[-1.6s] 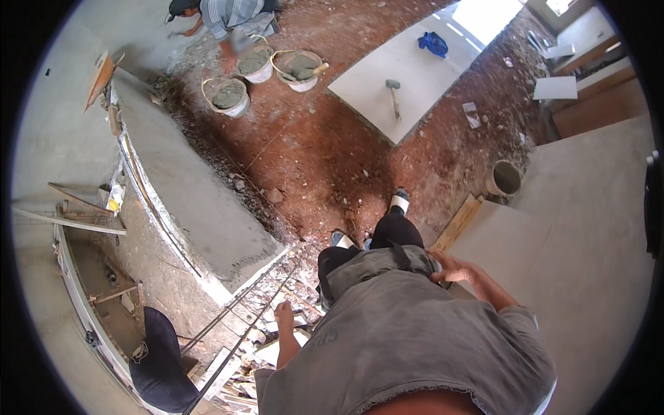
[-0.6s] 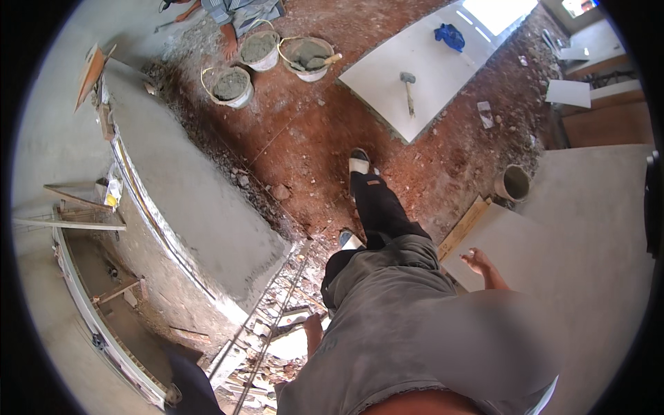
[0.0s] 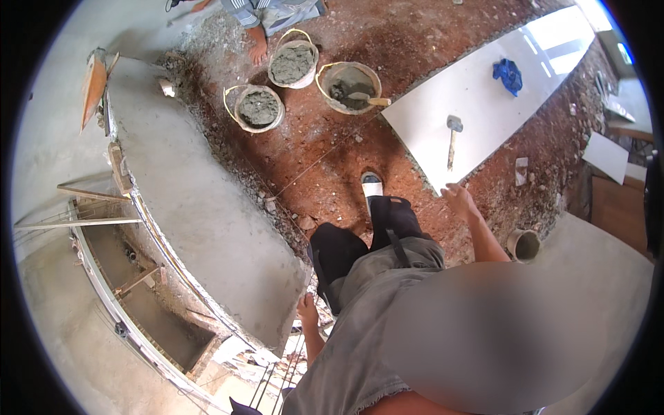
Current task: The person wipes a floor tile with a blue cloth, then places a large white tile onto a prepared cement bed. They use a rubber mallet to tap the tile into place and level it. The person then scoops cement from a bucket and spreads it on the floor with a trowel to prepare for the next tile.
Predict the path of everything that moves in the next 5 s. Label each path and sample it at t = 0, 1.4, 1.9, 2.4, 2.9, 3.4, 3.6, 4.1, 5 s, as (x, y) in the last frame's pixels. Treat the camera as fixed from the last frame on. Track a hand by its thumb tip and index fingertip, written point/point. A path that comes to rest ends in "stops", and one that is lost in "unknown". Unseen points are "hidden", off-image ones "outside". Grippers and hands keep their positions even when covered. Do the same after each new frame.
left hand: (309, 296)/(309, 298) (241, 229)/(243, 235) (267, 219)/(268, 224) (259, 217)/(258, 221) (239, 250)/(240, 253) (250, 234)/(250, 238) (234, 219)/(235, 224) (285, 268)/(284, 270) (260, 247)/(262, 251)
right hand: (444, 193)/(448, 188) (413, 228)/(415, 231) (444, 227)/(445, 228) (423, 267)/(422, 272) (405, 257)/(409, 256) (417, 273)/(417, 276) (400, 274)/(401, 275) (451, 243)/(454, 242) (430, 232)/(431, 232)

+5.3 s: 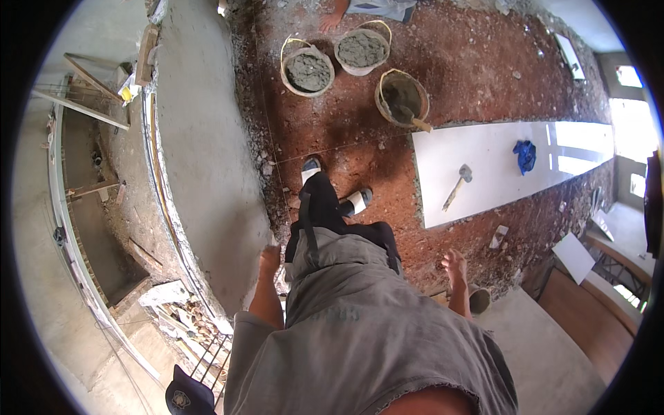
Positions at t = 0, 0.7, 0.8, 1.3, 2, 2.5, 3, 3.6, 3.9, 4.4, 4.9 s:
left hand: (278, 249)/(276, 250) (270, 213)/(265, 215) (265, 212)/(262, 213) (250, 233)/(251, 236) (277, 245)/(277, 248) (268, 238)/(269, 241) (272, 231)/(271, 234) (257, 229)/(257, 231) (247, 225)/(248, 229) (243, 227)/(245, 229) (261, 160)/(258, 165)
right hand: (448, 252)/(447, 250) (429, 271)/(428, 271) (422, 269)/(422, 269) (420, 245)/(421, 244) (447, 229)/(446, 231) (443, 224)/(442, 222) (440, 240)/(438, 240) (426, 240)/(427, 240) (420, 219)/(420, 219) (411, 217)/(411, 219) (431, 226)/(428, 228)

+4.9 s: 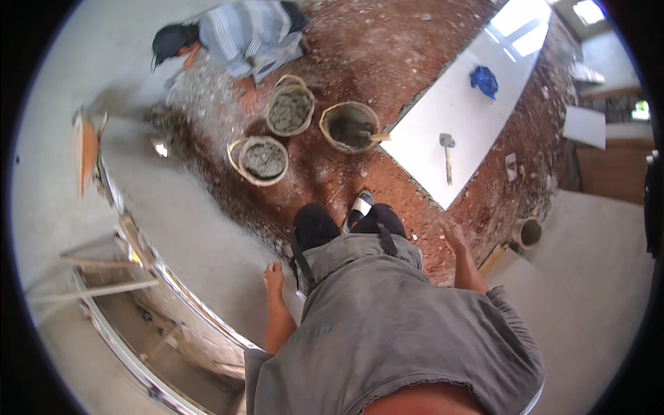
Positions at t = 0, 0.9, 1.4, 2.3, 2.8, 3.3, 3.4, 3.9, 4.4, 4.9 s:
steel trowel with wooden handle: (370, 136) (370, 136) (370, 136) (370, 136) (370, 136) (369, 134) (376, 127) (359, 137) (354, 135) (359, 130)
left hand: (278, 262)/(278, 266) (250, 86)/(243, 91) (285, 133)/(280, 131) (249, 188)/(245, 190) (285, 151)/(279, 146) (329, 126)/(330, 124) (327, 125)/(331, 124) (324, 123)/(335, 124) stops
right hand: (439, 223)/(439, 224) (284, 268)/(282, 272) (312, 281)/(305, 281) (373, 248)/(374, 251) (366, 146)/(379, 140) (382, 145)/(382, 144) (386, 141)/(385, 138) (370, 147)/(370, 145) (361, 146)/(362, 143) (365, 143)/(367, 140)

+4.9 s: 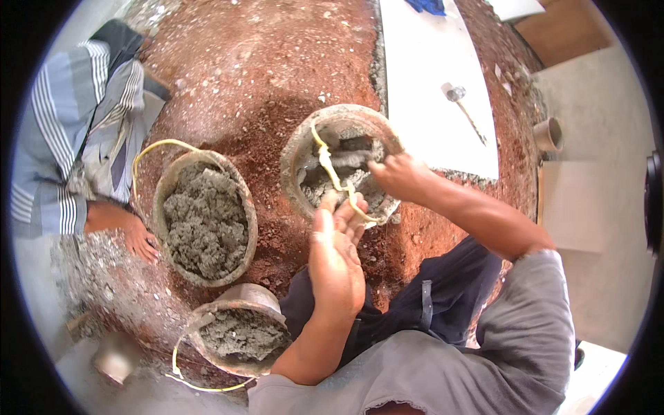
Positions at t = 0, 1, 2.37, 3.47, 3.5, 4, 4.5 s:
mortar bucket with knotted yellow handle: (343, 164) (340, 172) (510, 225) (486, 239) (495, 241) (480, 242) (493, 253)
steel trowel with wooden handle: (358, 159) (259, 128) (555, 186) (549, 246) (559, 247) (533, 254) (539, 261)
left hand: (310, 207)/(338, 186) (356, 203)/(336, 186) (509, 224)/(499, 238) (459, 217)/(450, 222) (467, 219)/(459, 224) (461, 223)/(448, 226) (481, 233)/(470, 233)
right hand: (390, 176)/(386, 167) (343, 145)/(333, 115) (533, 221)/(533, 226) (528, 264)/(523, 264) (536, 268)/(532, 268) (515, 271)/(512, 269) (521, 279)/(517, 278)

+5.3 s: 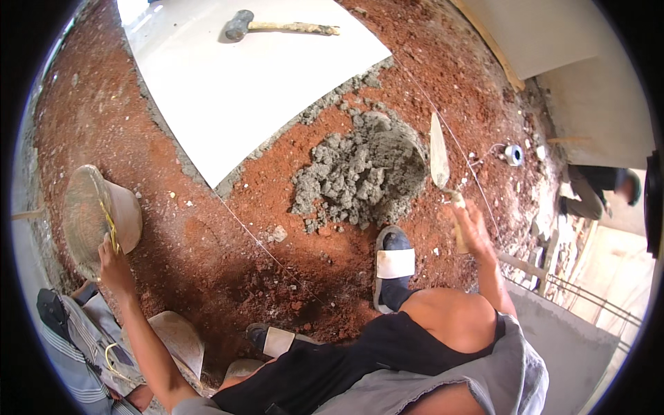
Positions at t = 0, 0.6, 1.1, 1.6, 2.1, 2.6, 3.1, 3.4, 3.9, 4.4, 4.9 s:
whitish mortar bucket with thin yellow handle: (243, 371) (243, 371) (243, 371) (243, 371) (243, 371) (242, 406) (246, 414) outside (478, 358) (438, 223) (387, 218)
steel trowel with wooden handle: (443, 171) (356, 159) (419, 155) (366, 170) (457, 130) (575, 248) (543, 334) (395, 285) (458, 230) (516, 243) (485, 186)
left hand: (113, 246)/(104, 232) (116, 252)/(104, 254) (104, 258)/(85, 260) (80, 320)/(62, 320) outside outside outside unknown
right hand: (455, 204)/(454, 204) (387, 183)/(399, 179) (427, 181)/(431, 192) (404, 205)/(402, 190) (503, 157)/(513, 153) (593, 304)/(602, 288) (549, 374)/(558, 358) (414, 337)/(414, 328) (479, 285)/(463, 295) (507, 246)/(500, 254) (478, 208)/(470, 214)

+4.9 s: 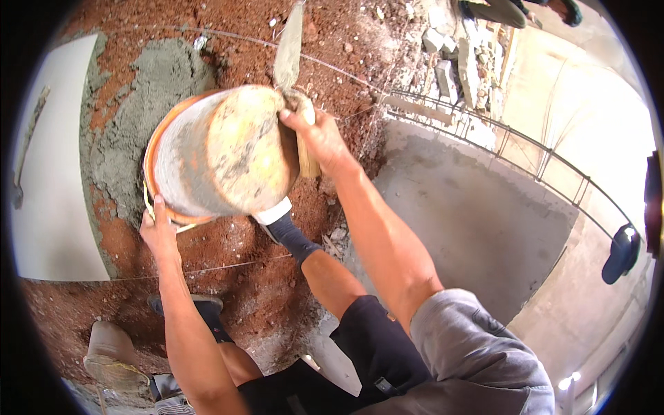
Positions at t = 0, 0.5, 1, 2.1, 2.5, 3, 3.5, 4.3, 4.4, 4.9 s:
whitish mortar bucket with thin yellow handle: (221, 156) (269, 171) (307, 288) (107, 348) stops
steel trowel with wooden handle: (290, 71) (403, 104) (375, 136) (362, 302) (298, 228) (173, 99) (200, 116) (285, 180) (275, 193) (281, 199)
left hand: (157, 196)/(163, 206) (181, 203)/(188, 213) outside (133, 414)/(128, 411) (164, 400)/(155, 386) outside/(144, 397) (150, 408)/(145, 390) (153, 366)/(151, 360) (168, 333)/(162, 325) (264, 241)/(255, 216)
right hand: (286, 115)/(291, 111) (400, 149)/(395, 137) (368, 238)/(347, 219) (369, 344)/(387, 327) (302, 275)/(307, 267) (160, 149)/(179, 147) (236, 163)/(256, 148) (303, 214)/(311, 214) (297, 218)/(303, 218) (287, 23)/(294, 24)

